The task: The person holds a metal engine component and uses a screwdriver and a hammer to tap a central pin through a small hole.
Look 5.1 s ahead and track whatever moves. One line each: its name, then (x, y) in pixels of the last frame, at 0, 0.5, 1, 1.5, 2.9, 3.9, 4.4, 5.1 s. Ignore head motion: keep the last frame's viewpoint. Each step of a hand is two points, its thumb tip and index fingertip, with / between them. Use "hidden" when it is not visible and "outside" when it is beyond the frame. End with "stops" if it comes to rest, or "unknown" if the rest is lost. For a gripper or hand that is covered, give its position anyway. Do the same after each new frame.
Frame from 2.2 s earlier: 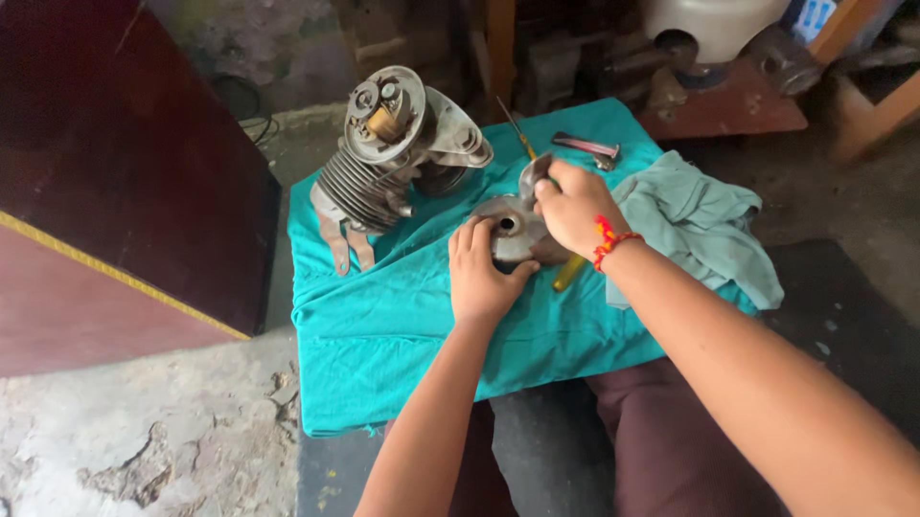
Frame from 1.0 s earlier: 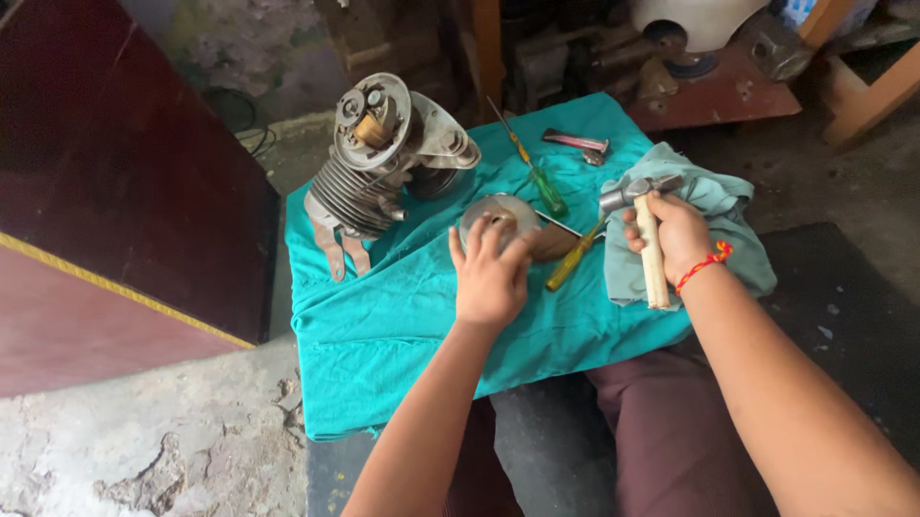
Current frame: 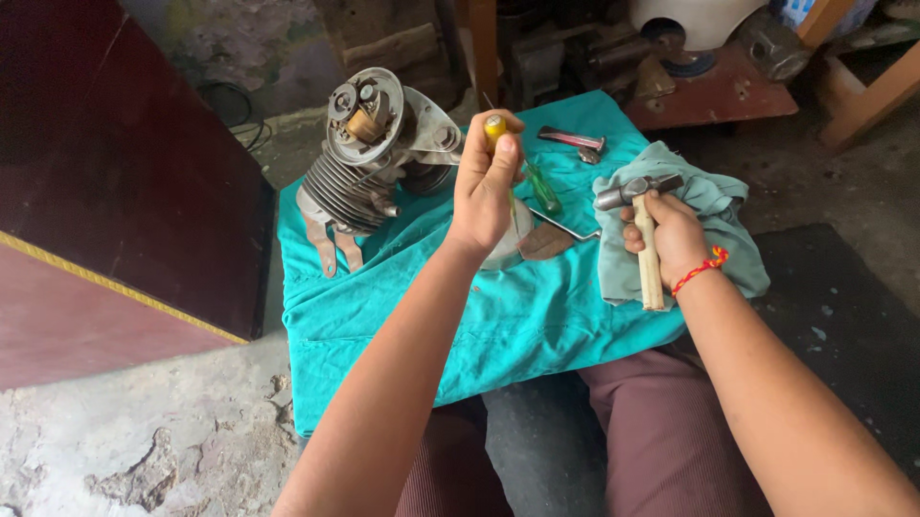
hammer with pale wooden handle: (645, 234) (646, 235) (645, 237) (641, 237) (597, 109) (700, 245) (719, 227) (742, 251)
yellow-handled screwdriver: (497, 141) (506, 127) (514, 125) (512, 124) (514, 125) (563, 194) (541, 206) (581, 206)
left hand: (510, 136)/(520, 128) (524, 125)/(525, 116) (534, 121)/(534, 121) (530, 123)/(534, 115) (544, 125)/(545, 110) (608, 173)/(596, 172) (564, 207)/(573, 188) (622, 187)/(609, 199)
right hand: (652, 192)/(635, 198) (651, 193)/(634, 201) (649, 194)/(634, 201) (645, 194)/(630, 201) (541, 46)/(559, 12) (713, 200)/(738, 174) (738, 185)/(763, 161) (783, 213)/(811, 177)

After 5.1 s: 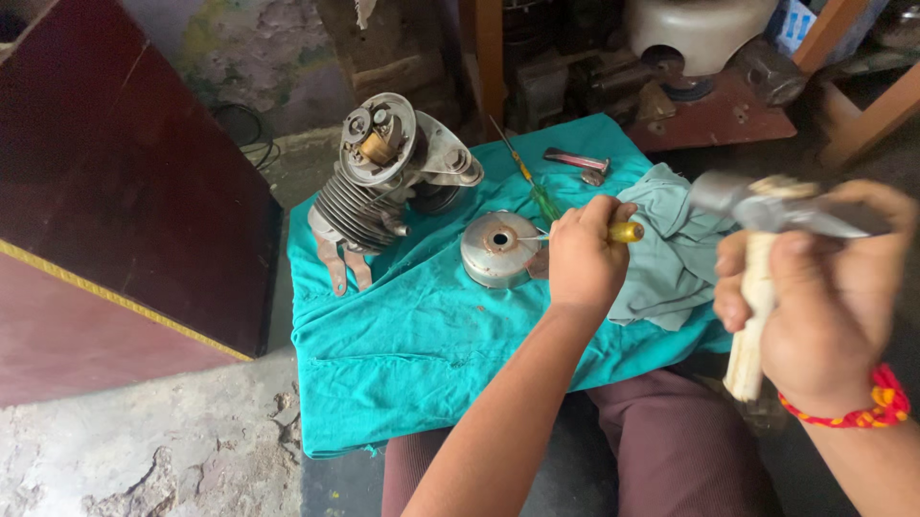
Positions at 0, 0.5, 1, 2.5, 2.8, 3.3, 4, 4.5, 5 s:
hammer with pale wooden handle: (758, 276) (713, 254) (633, 261) (608, 252) stops
yellow-handled screwdriver: (604, 233) (587, 253) (594, 248) (544, 215) stops
left hand: (633, 211)/(620, 222) (595, 252)/(598, 241) (611, 245)/(604, 228) (519, 285)/(496, 239) (515, 279)/(496, 229) (517, 281)/(478, 227) (516, 291)/(476, 234) (515, 287)/(483, 234) (517, 285)/(495, 237)
right hand: (796, 240)/(821, 205) (706, 207)/(717, 192) (619, 248)/(632, 229) (525, 243)/(527, 240) (507, 247)/(504, 247) (506, 265)/(502, 265) (513, 261)/(510, 261) (512, 247)/(514, 248) (509, 221)/(513, 222)

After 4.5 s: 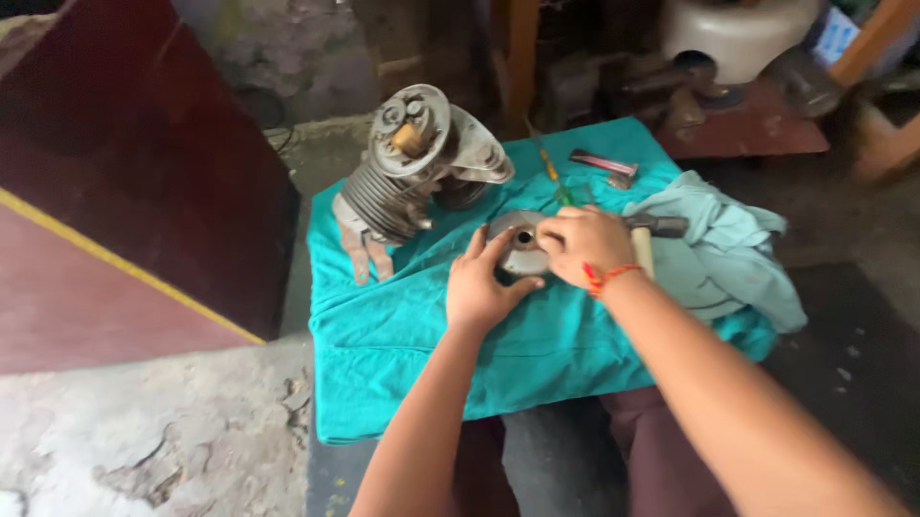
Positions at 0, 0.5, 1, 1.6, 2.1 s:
right hand: (540, 247)/(542, 247) (537, 220)/(541, 221) (536, 221)/(538, 222) (544, 244)/(548, 214) (538, 249)/(533, 218)

